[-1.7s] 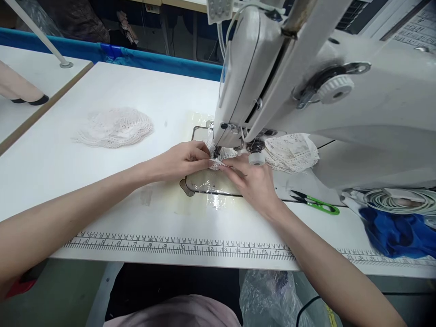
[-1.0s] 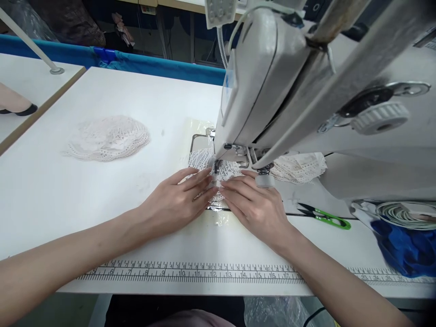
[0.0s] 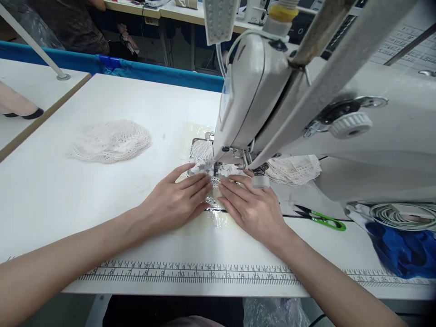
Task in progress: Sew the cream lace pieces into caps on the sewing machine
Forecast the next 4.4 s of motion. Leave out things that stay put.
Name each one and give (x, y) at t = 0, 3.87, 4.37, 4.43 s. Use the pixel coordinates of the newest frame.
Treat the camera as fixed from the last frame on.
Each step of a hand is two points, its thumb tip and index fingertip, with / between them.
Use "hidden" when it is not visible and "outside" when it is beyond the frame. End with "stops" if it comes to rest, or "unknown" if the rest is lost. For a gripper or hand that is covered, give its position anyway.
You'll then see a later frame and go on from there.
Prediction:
cream lace piece: (213, 165) (199, 160) (209, 199) (213, 197)
left hand: (210, 200)/(213, 187) (204, 184)/(193, 178) (207, 191)/(217, 185) (208, 193)/(219, 186)

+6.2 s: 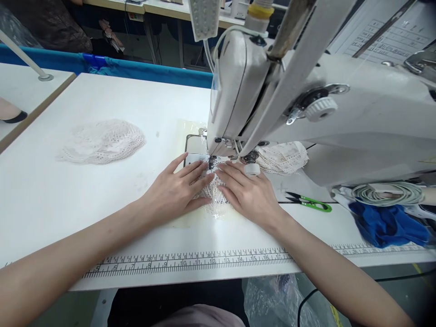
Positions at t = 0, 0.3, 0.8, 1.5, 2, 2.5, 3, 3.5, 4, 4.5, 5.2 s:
cream lace piece: (215, 190) (215, 185) (215, 179) (214, 178) (214, 176) (211, 173) (211, 166) (209, 161) (208, 158) (204, 147) (186, 213)
left hand: (211, 196)/(214, 175) (210, 203)/(212, 188) (205, 190)/(211, 179) (204, 189)/(210, 178) (202, 188)/(212, 181) (207, 196)/(213, 181) (209, 198)/(211, 181) (209, 194)/(211, 174) (210, 189)/(210, 170) (206, 177)/(206, 159) (197, 178)/(191, 178)
right hand: (221, 184)/(218, 173) (212, 214)/(216, 191) (222, 193)/(214, 190) (222, 192)/(213, 189) (221, 188)/(212, 184) (221, 189)/(211, 185) (217, 191)/(212, 183) (224, 182)/(213, 177) (228, 179)/(214, 173) (233, 175)/(223, 166) (213, 190)/(212, 178)

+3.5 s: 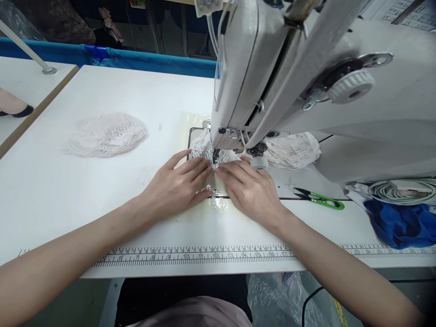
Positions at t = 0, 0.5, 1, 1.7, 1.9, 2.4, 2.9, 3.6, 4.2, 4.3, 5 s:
cream lace piece: (213, 155) (212, 152) (207, 141) (189, 208) (194, 204) (195, 197) (188, 197) (198, 188) (198, 194) (199, 196) (200, 204)
left hand: (213, 189)/(215, 169) (213, 185)/(214, 164) (209, 172)/(210, 153) (200, 173)/(194, 173) (208, 166)/(204, 173) (210, 181)/(208, 177) (196, 175)/(208, 169) (208, 180)/(207, 176) (210, 182)/(211, 179) (210, 183)/(211, 180) (208, 190)/(211, 185)
right hand: (228, 177)/(217, 171) (232, 174)/(218, 167) (237, 170)/(228, 160) (217, 186)/(216, 173) (208, 198)/(211, 189) (217, 189)/(218, 175) (214, 183)/(219, 178) (224, 181)/(219, 187) (221, 183)/(216, 184) (221, 184)/(215, 184) (226, 192)/(219, 196)

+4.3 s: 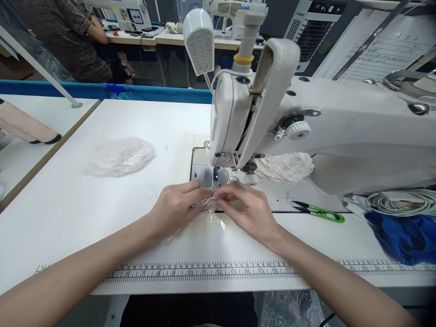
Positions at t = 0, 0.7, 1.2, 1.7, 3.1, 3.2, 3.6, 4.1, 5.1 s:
cream lace piece: (201, 210) (203, 218) (199, 226) (201, 212) (211, 196) (211, 196) (209, 195) (207, 192) (210, 179)
left hand: (211, 198)/(212, 195) (209, 204)/(212, 200) (212, 216)/(216, 216) (209, 201)/(210, 183) (213, 197)/(221, 185) (213, 196)/(222, 184) (213, 196)/(221, 184) (213, 194)/(219, 182) (205, 175)/(213, 181)
right hand: (221, 198)/(216, 199) (225, 206)/(219, 210) (223, 220)/(223, 226) (218, 189)/(218, 195) (231, 191)/(221, 182) (231, 191)/(221, 182) (231, 190)/(222, 181) (231, 188)/(223, 181) (226, 180)/(222, 179)

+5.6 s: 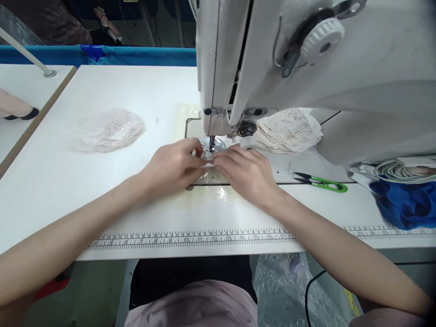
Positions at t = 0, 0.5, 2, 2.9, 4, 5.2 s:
cream lace piece: (206, 163) (197, 150) (193, 146) (191, 140) (190, 137) (217, 167)
left hand: (208, 166)/(204, 169) (203, 171)/(211, 167) (207, 172)/(213, 162) (210, 171)/(214, 157) (208, 164)/(212, 152) (195, 160)/(211, 160)
right hand: (221, 160)/(217, 163) (222, 167)/(215, 169) (228, 161)/(216, 160) (230, 158)/(218, 156) (231, 156)/(218, 153) (230, 164)/(220, 163)

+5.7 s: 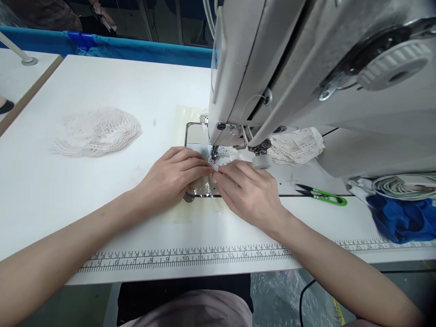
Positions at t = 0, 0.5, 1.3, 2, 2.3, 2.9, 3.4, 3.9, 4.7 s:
cream lace piece: (222, 165) (224, 165) (222, 175) (220, 173) (221, 172) (228, 161) (226, 160) (224, 160) (225, 156)
left hand: (196, 170)/(215, 171) (201, 176)/(215, 175) (201, 180)/(217, 173) (202, 178)/(219, 171) (204, 177)/(217, 171) (207, 183)/(215, 180) (209, 182)/(217, 177) (209, 180)/(213, 174) (208, 173)/(210, 164)
right hand: (224, 178)/(217, 178) (221, 182)/(219, 188) (225, 170)/(220, 152) (225, 170)/(219, 153) (227, 174)/(220, 159) (230, 177)/(224, 185) (229, 176)/(223, 182) (223, 178)/(220, 177) (221, 177)/(217, 170)

